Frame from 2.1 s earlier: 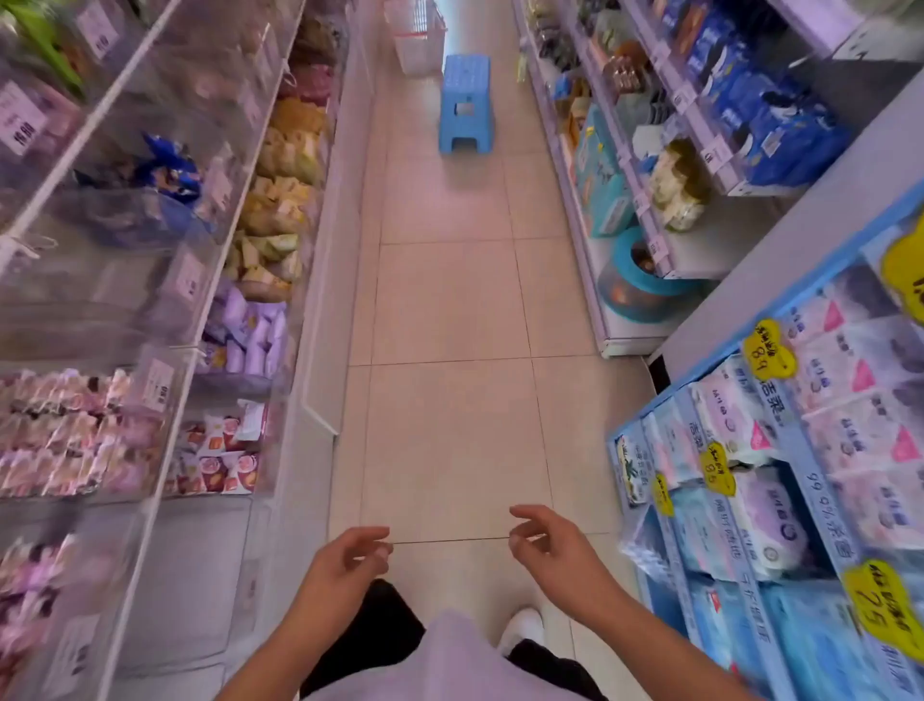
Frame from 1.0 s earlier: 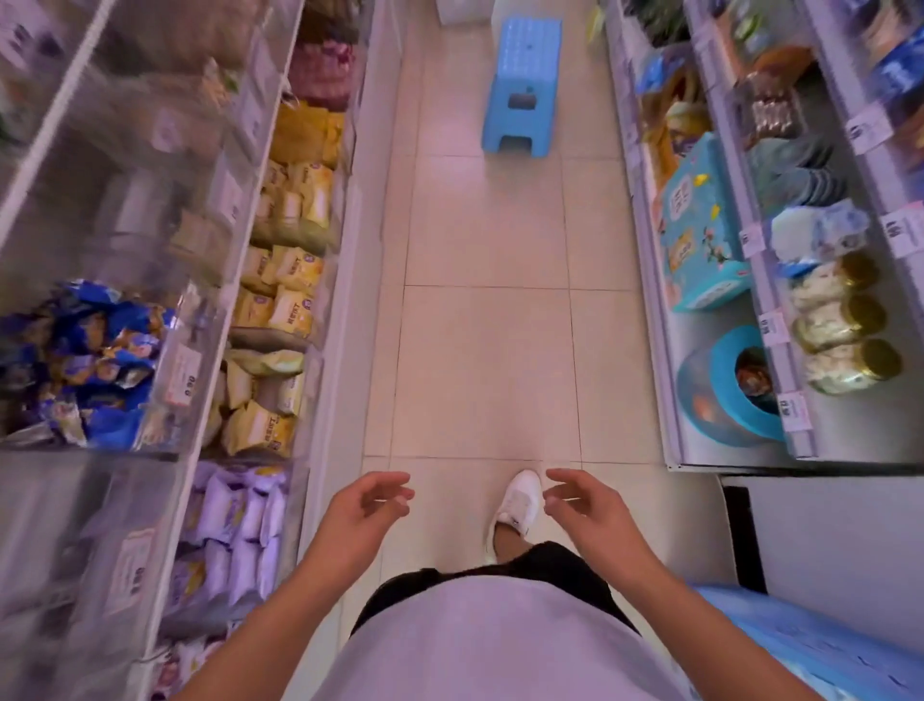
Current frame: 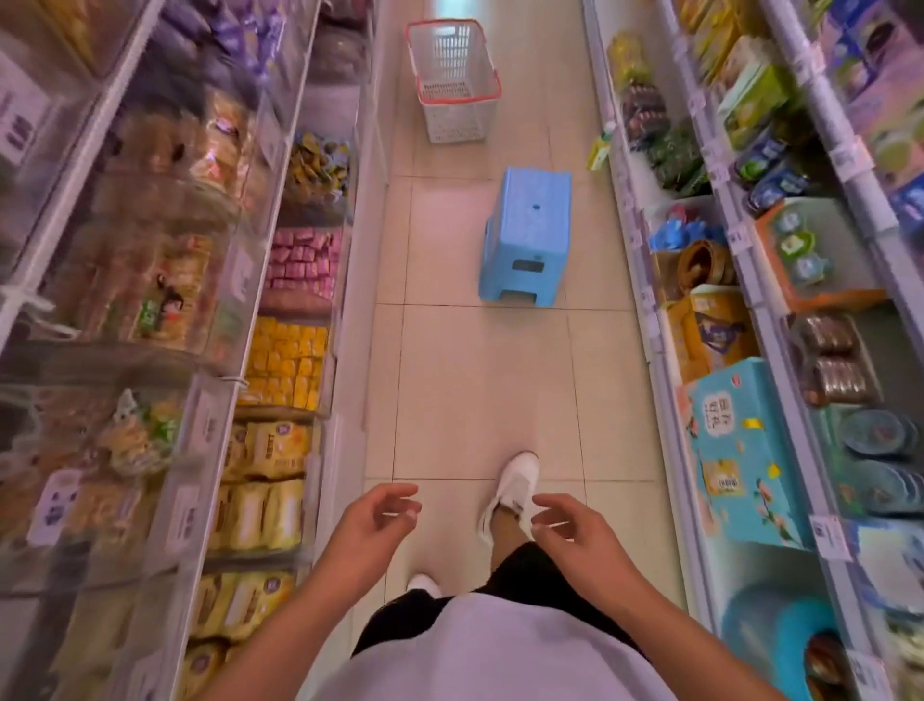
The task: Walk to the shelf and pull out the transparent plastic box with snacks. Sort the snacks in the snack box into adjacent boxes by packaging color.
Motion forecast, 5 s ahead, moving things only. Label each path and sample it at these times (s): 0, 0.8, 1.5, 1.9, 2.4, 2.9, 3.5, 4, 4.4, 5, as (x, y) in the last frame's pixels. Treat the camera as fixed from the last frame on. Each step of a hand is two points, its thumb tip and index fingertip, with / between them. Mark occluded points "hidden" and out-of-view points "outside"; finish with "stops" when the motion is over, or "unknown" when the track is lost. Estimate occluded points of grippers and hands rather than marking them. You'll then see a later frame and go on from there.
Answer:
blue egg snack packet: hidden hidden hidden hidden hidden (332, 175) (332, 175) (332, 175) (324, 162) (322, 95)
blue egg snack packet: hidden hidden hidden hidden hidden hidden hidden (326, 153) (322, 146) (331, 102)
left hand: (414, 513)/(419, 492) (398, 196)/(401, 182) (368, 65)/(368, 54) (355, 52)/(353, 34) (349, 69)/(338, 67) (339, 153)/(320, 154) (348, 160)/(326, 163) (341, 154)/(320, 166) (330, 144)/(314, 148) (332, 84)/(314, 83)
right hand: (534, 524)/(529, 500) (483, 192)/(477, 183) (449, 61)/(440, 55) (392, 13)/(385, 19) (378, 30)/(364, 40) (347, 132)/(329, 134) (354, 131)/(334, 127) (337, 153)/(317, 144) (330, 138)/(322, 140) (327, 96)/(330, 98)

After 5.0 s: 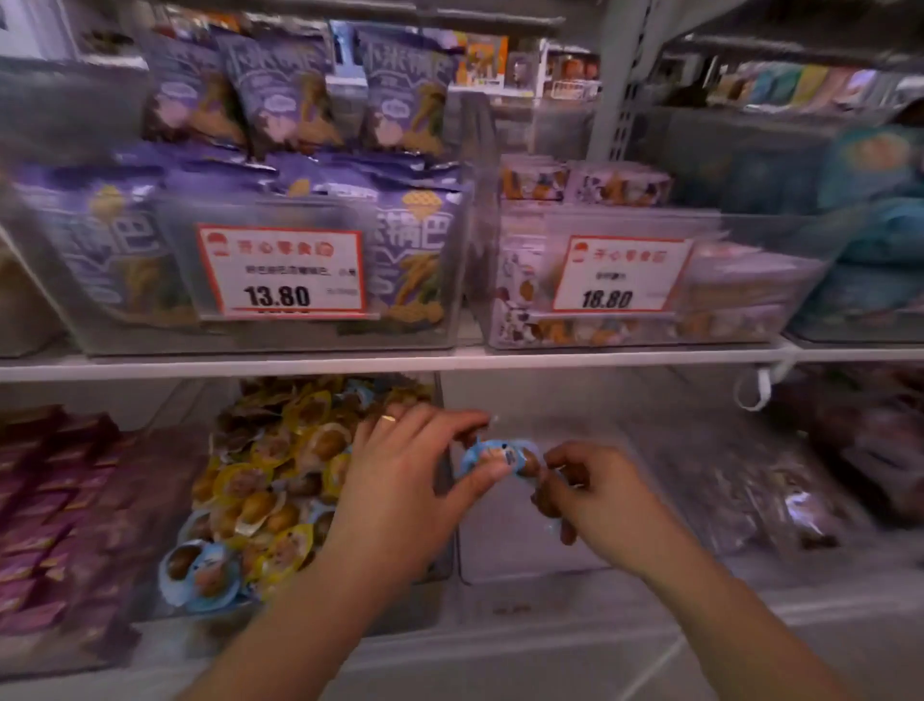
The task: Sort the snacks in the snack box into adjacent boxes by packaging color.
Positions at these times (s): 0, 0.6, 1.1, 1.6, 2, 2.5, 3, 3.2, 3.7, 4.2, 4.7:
blue egg snack packet: (495, 457) hidden hidden hidden (554, 523) (554, 523) (554, 523) (554, 523) hidden hidden hidden
blue egg snack packet: (549, 494) (557, 483) (564, 476) (564, 476) (564, 476) (564, 476) (564, 476) (564, 476) (564, 476) hidden hidden
bunch of blue egg snack packets: hidden hidden hidden (316, 484) (340, 453) (524, 479) (504, 496) (496, 503) hidden hidden hidden
bunch of blue egg snack packets: hidden hidden hidden hidden hidden hidden hidden hidden (361, 440) (481, 449) (505, 508)
left hand: (503, 462)/(487, 421) (320, 490)/(336, 472) (352, 546)/(332, 469) (301, 504)/(299, 473) (363, 473)/(350, 408) (367, 484)/(376, 455) (298, 508)/(312, 472) (290, 509)/(302, 481) (294, 461)/(294, 433) (377, 437)/(377, 404) (371, 434)/(375, 410)
right hand: (546, 478)/(538, 486) (509, 449)/(489, 428) (365, 518)/(362, 438) (349, 487)/(348, 452) (372, 415)/(320, 435) (511, 482)/(509, 462) (373, 495)/(355, 446) (379, 510)/(348, 445) (362, 438)/(353, 426) (458, 422)/(446, 423) (503, 433)/(492, 406)

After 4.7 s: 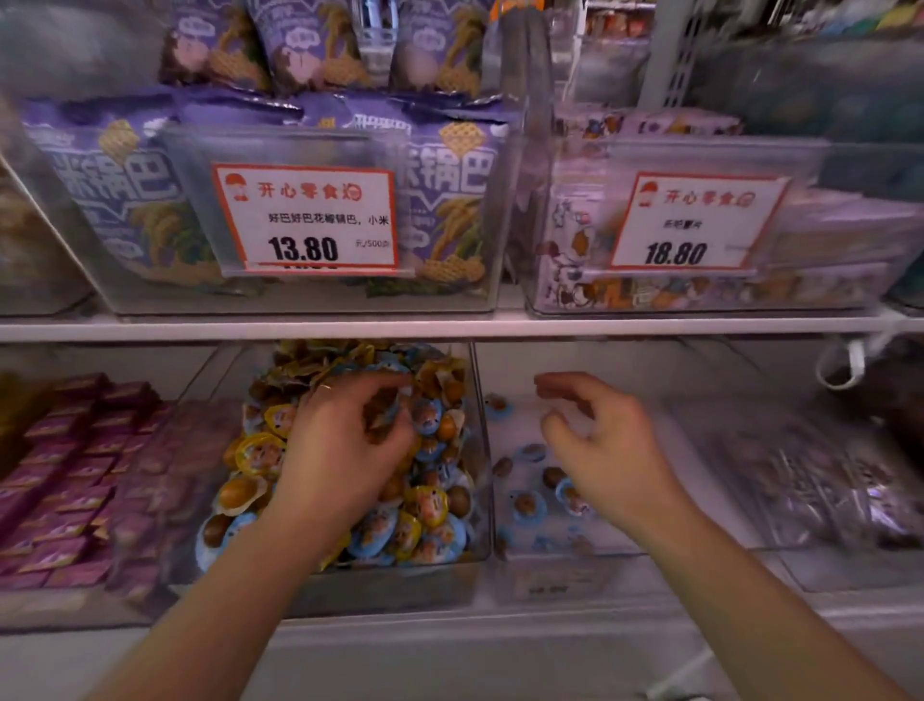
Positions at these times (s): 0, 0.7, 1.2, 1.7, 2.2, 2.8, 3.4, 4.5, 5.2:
bunch of blue egg snack packets: hidden (431, 385) (412, 400) (385, 422) (584, 425) hidden hidden hidden hidden
left hand: (406, 407)/(409, 382) (353, 426)/(342, 422) (262, 380)/(274, 370) (368, 418)/(358, 359) (443, 457)/(461, 429) (192, 506)/(222, 469) (264, 530)/(220, 484) (274, 524)/(246, 523) (283, 533)/(249, 530)
right hand: (545, 409)/(533, 381) (418, 394)/(412, 376) (341, 409)/(338, 379) (388, 379)/(353, 401) (567, 414)/(560, 402) (466, 410)/(434, 402) (349, 513)/(361, 507) (340, 490)/(325, 435) (356, 498)/(323, 456)

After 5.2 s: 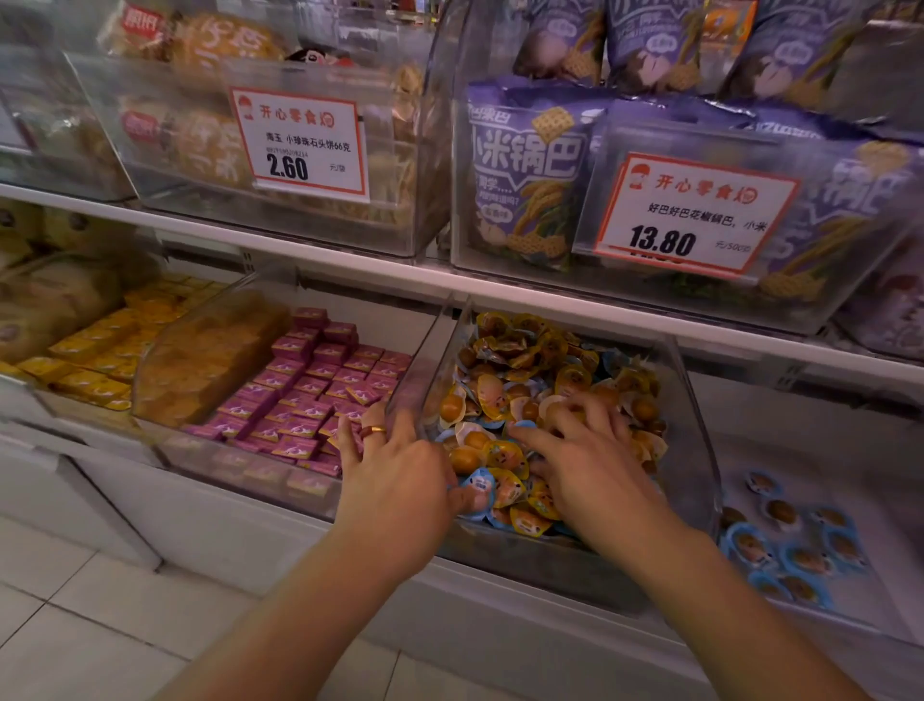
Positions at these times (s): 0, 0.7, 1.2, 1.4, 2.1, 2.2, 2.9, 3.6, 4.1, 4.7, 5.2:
bunch of blue egg snack packets: hidden (546, 451) (802, 505) (829, 475) (819, 505) (819, 505) (819, 505) (819, 505) (819, 505) (819, 505) hidden
bunch of blue egg snack packets: hidden hidden hidden hidden hidden hidden hidden (646, 483) (622, 446) (583, 466) (674, 434)
left hand: (494, 488)/(453, 476) (523, 441)/(495, 447) (827, 526)/(801, 422) (763, 483)/(754, 436) (487, 453)/(512, 448) (498, 450)/(512, 443) (559, 514)/(564, 465) (593, 533)/(575, 475) (547, 441)/(575, 423) (579, 446)/(595, 414) (560, 415)/(574, 410)
right hand: (539, 477)/(517, 429) (564, 425)/(536, 419) (783, 428)/(730, 423) (815, 430)/(804, 445) (638, 496)/(606, 449) (647, 500)/(604, 452) (665, 507)/(625, 478) (629, 492)/(653, 492) (633, 447)/(632, 462) (569, 420)/(554, 420) (672, 407)/(671, 386)

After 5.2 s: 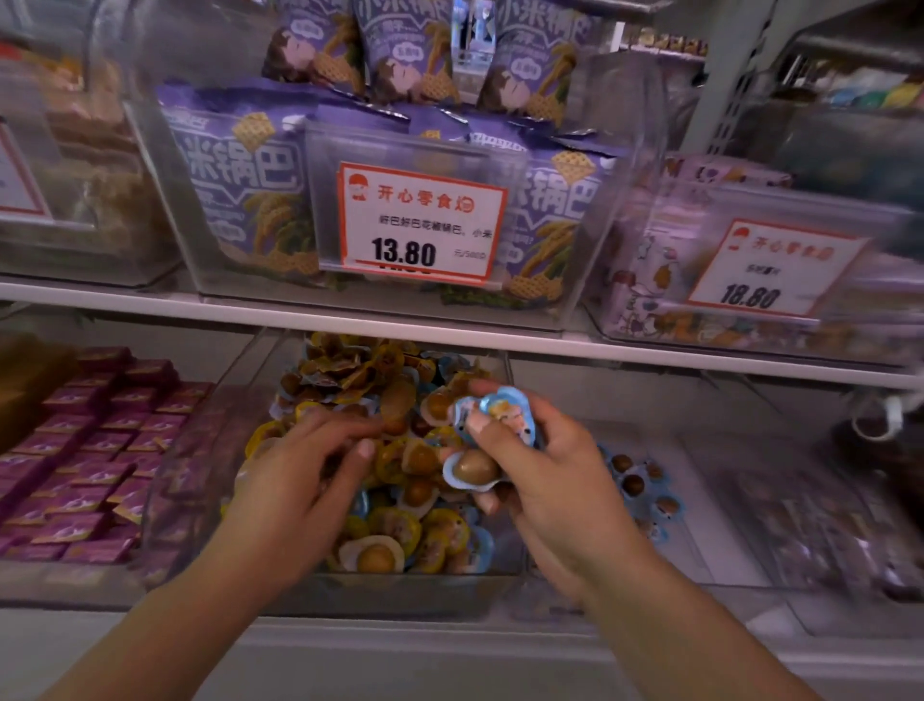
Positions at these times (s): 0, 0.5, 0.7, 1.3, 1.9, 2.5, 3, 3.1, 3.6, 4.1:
bunch of blue egg snack packets: (488, 437) (643, 525) stops
bunch of blue egg snack packets: hidden hidden hidden hidden hidden hidden hidden hidden (344, 435) (376, 422)
left hand: (370, 438)/(391, 429) (374, 497)/(387, 489) (314, 489)/(347, 473) (360, 511)/(352, 476) (381, 540)/(360, 496) (372, 519)/(367, 488) (378, 485)/(353, 479) (393, 501)/(359, 480) (340, 424)/(334, 442) (328, 403)/(346, 409)
right hand: (470, 414)/(468, 393) (668, 423)/(655, 442) (577, 411)/(554, 404) (415, 517)/(423, 499) (403, 519)/(401, 482) (415, 476)/(416, 465) (409, 487)/(391, 420) (402, 517)/(389, 429) (409, 496)/(418, 457) (403, 421)/(416, 416)

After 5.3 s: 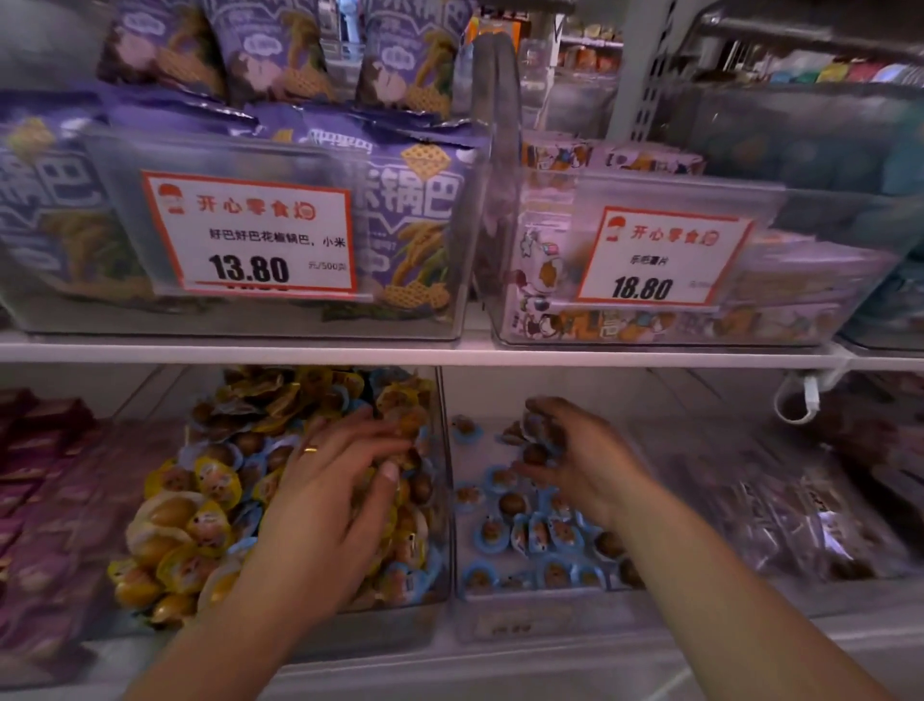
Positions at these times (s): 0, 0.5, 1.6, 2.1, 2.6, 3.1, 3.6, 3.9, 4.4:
bunch of blue egg snack packets: hidden hidden (283, 488) (413, 436) (396, 464) (369, 484) (358, 484) (481, 464) (545, 457)
left hand: (392, 464)/(413, 448) (142, 516)/(175, 479) (178, 543)/(214, 483) (254, 485)/(276, 460) (278, 507)/(289, 453) (295, 506)/(284, 491) (354, 486)/(368, 428) (420, 524)/(410, 413) (304, 478)/(325, 456)
right hand: (530, 403)/(522, 416) (425, 423)/(396, 417) (283, 509)/(259, 484) (393, 438)/(375, 433) (383, 455)/(365, 429) (346, 473)/(330, 451) (354, 418)/(297, 432) (455, 430)/(444, 437) (573, 390)/(560, 390)

